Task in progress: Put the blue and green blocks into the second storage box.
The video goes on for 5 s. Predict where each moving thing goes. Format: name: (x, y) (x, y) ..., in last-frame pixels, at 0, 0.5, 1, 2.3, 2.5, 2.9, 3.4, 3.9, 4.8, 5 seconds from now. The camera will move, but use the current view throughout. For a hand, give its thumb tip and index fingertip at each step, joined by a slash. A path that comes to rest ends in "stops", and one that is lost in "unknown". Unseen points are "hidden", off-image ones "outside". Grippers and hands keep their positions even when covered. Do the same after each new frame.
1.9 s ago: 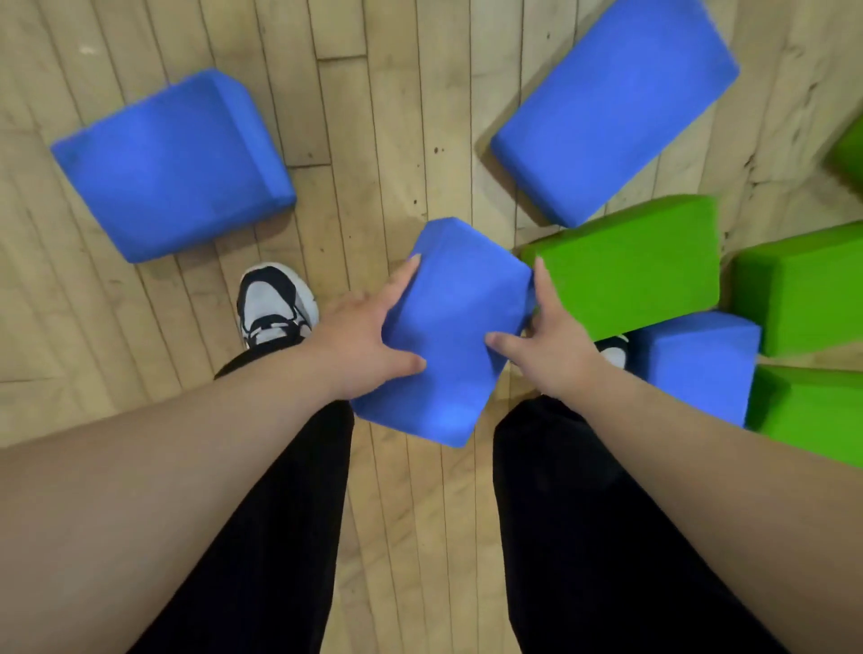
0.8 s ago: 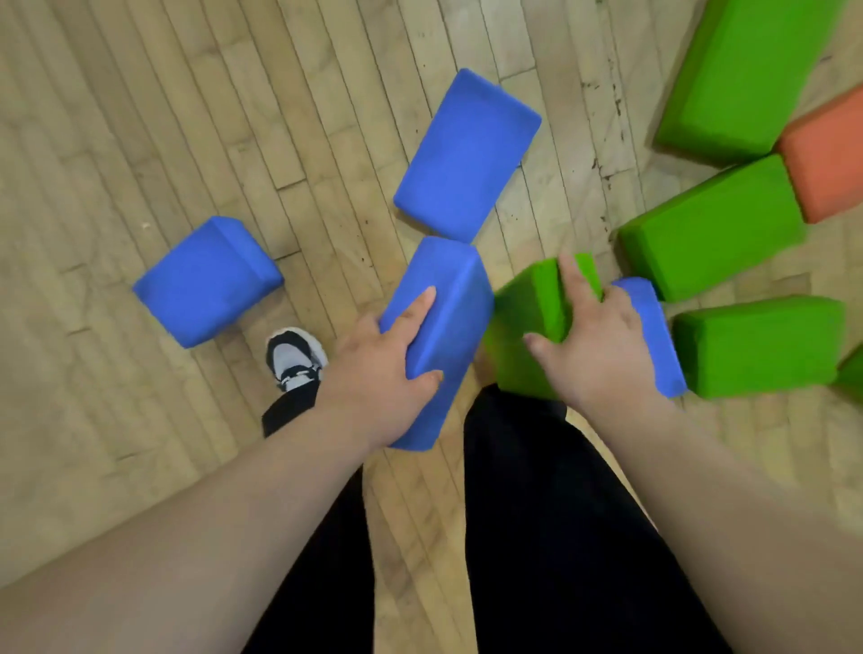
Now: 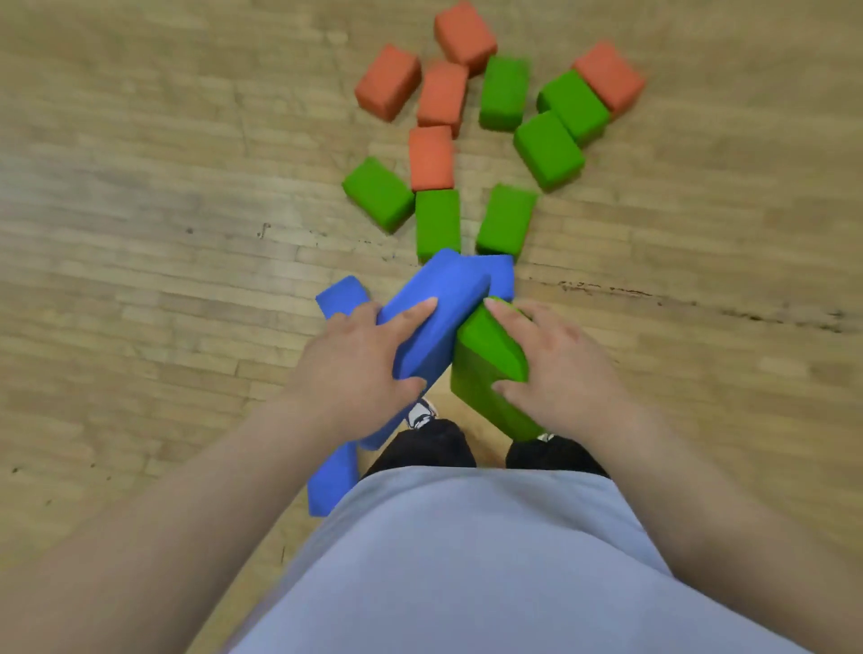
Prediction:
blue foam block: (425, 330) outside outside hidden hidden hidden outside outside outside outside
green foam block: (492, 367) outside outside hidden hidden outside outside outside outside outside
left hand: (423, 372)/(426, 289) outside outside unknown
right hand: (492, 385)/(491, 295) outside outside unknown

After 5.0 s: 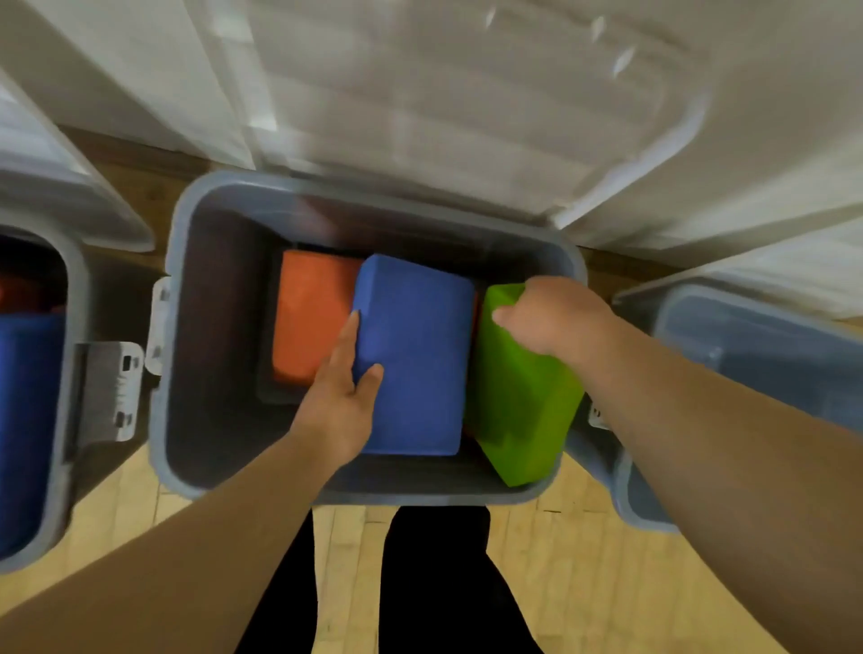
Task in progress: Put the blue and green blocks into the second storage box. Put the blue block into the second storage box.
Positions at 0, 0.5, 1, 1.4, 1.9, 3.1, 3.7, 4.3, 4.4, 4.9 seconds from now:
blue foam block: (413, 356) (433, 345) (434, 357) (434, 357) (434, 357) hidden hidden hidden hidden hidden
green foam block: (522, 384) (514, 358) (518, 353) (548, 360) (548, 360) hidden hidden hidden hidden hidden
left hand: (375, 363)/(350, 310) (409, 377)/(374, 303) (394, 414)/(350, 324) unknown
right hand: (494, 305)/(525, 287) (514, 315)/(524, 262) (491, 331)/(524, 265) unknown

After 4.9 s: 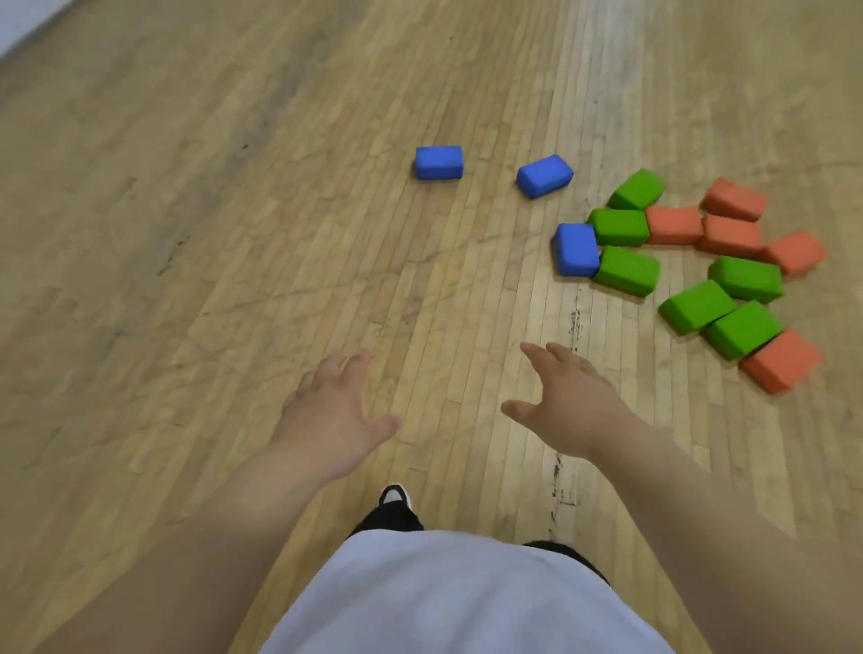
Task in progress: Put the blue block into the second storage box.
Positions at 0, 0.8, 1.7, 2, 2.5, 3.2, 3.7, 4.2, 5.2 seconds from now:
blue foam block: (438, 162) (438, 162) (438, 162) (438, 162) (438, 162) (460, 143) (521, 126) (552, 129) (561, 119)
blue foam block: (545, 175) (545, 175) (545, 175) (545, 175) (545, 175) (545, 175) (545, 175) (576, 160) (576, 153)
left hand: (403, 411)/(364, 343) (491, 141)/(461, 110) (434, 22)/(419, 9) (427, 21)/(408, 11) (420, 119)/(412, 109) (449, 137)/(441, 121) (524, 127)/(523, 113) (556, 128)/(555, 121) (564, 113)/(568, 109)
right hand: (503, 399)/(527, 337) (554, 140)/(566, 115) (487, 15)/(497, 3) (470, 22)/(471, 10) (447, 119)/(447, 106) (470, 147)/(476, 134) (545, 148)/(559, 138) (564, 150)/(587, 153) (580, 116)/(600, 114)

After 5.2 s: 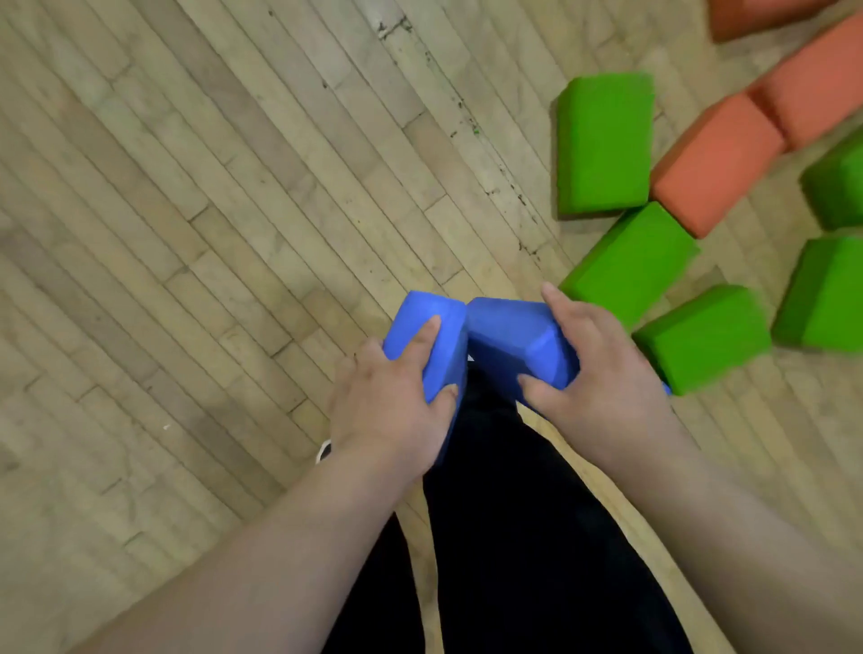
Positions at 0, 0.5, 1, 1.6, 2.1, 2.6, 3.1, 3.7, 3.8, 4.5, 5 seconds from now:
blue foam block: (431, 348) outside hidden hidden hidden hidden hidden outside outside outside outside
blue foam block: (522, 344) outside outside hidden hidden outside outside outside outside outside outside
right hand: (524, 382)/(550, 289) outside unknown

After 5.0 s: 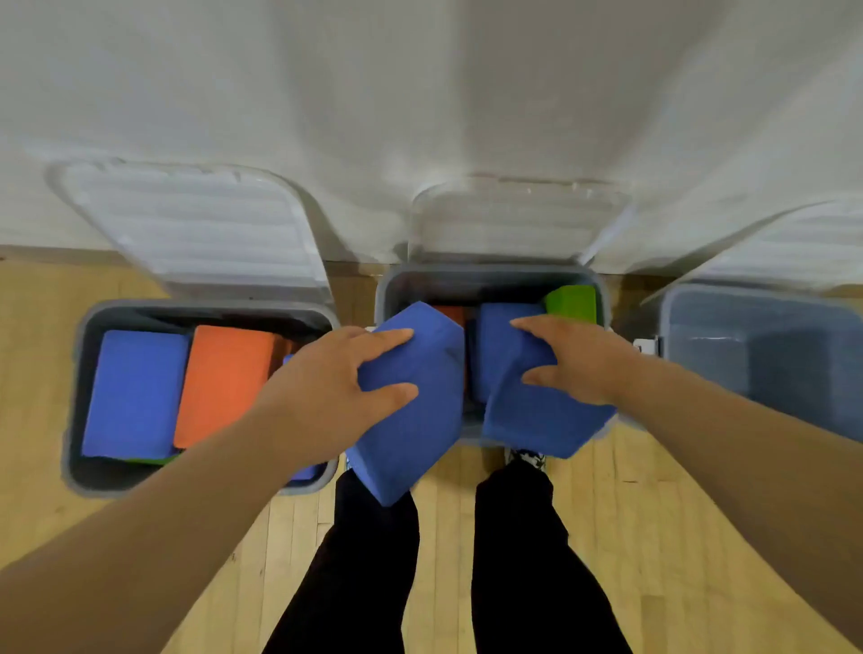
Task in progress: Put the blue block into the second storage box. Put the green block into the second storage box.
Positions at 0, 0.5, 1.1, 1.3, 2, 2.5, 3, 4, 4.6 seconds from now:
blue foam block: (409, 398) (429, 383) (433, 365) (427, 360) (434, 364) (434, 364) (434, 364) (434, 364) hidden
blue foam block: (542, 394) (510, 325) (510, 325) (510, 325) (510, 325) (510, 325) (510, 325) (510, 325) hidden
left hand: (411, 384)/(408, 327) (426, 349)/(428, 320) (416, 326)/(373, 292) (421, 362)/(379, 308) (428, 357)/(405, 311) (444, 381)/(421, 310) (546, 440)/(498, 259) outside unknown
right hand: (525, 376)/(516, 316) (468, 365)/(468, 303) (448, 354)/(460, 317) (453, 352)/(464, 316) (466, 362)/(480, 325) (507, 370)/(534, 321) (777, 453)/(824, 326) outside unknown

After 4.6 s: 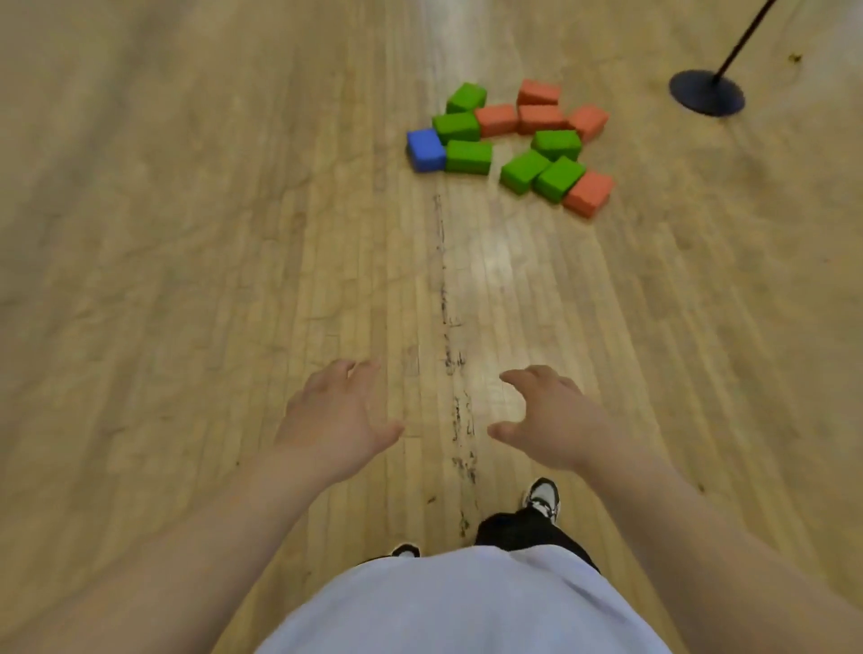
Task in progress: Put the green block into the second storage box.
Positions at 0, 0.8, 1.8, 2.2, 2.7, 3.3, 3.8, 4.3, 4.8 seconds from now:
green foam block: (469, 156) (469, 156) (469, 156) (469, 156) (469, 156) (471, 148) (503, 104) (547, 39) (609, 75)
green foam block: (525, 170) (525, 170) (525, 170) (525, 170) (525, 170) (513, 170) (520, 125) (545, 59) (541, 124)
left hand: (407, 417)/(373, 351) (548, 199)/(517, 163) (512, 36)/(497, 23) (512, 6)/outside (494, 106)/(490, 100) (480, 145)/(486, 138) (510, 95)/(507, 89) (561, 29)/(577, 30) (600, 57)/(661, 56)
right hand: (488, 423)/(503, 366) (621, 202)/(620, 176) (566, 41)/(566, 29) (553, 16)/(555, 10) (518, 116)/(525, 110) (516, 156)/(520, 145) (523, 108)/(534, 104) (552, 35)/(582, 49) (576, 79)/(613, 109)

